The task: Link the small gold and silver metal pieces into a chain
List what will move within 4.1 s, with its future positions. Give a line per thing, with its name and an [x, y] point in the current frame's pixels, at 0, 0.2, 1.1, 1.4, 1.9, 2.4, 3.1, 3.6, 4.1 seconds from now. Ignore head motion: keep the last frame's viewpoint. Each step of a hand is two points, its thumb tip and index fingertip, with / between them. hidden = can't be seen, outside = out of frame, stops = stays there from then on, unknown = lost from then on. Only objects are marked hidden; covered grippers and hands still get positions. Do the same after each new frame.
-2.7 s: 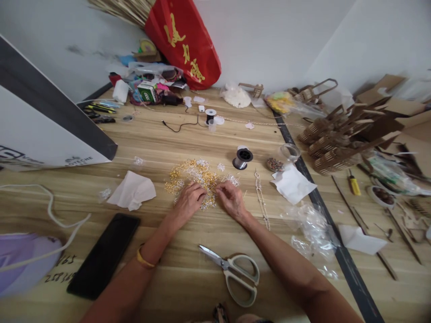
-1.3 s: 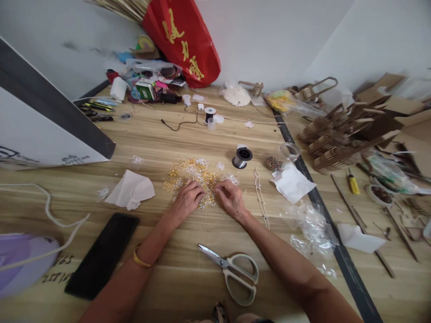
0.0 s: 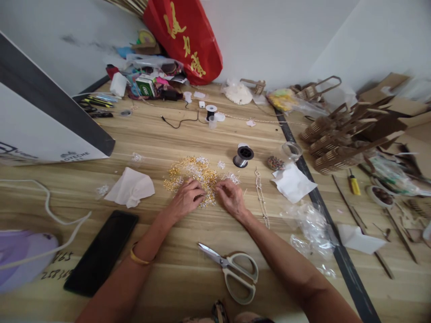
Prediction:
short thin chain of metal pieces: [215, 187] [214, 186] [215, 187] [215, 187] [215, 187] [215, 187] [214, 186] [214, 188] [210, 194]
right hand: [217, 188]/[216, 190] [217, 188]/[216, 190] [217, 188]/[216, 190] [217, 188]/[216, 190] [217, 188]/[216, 190] [217, 188]/[216, 190] [217, 188]/[215, 190] [215, 191]/[214, 193] [212, 197]/[209, 196]

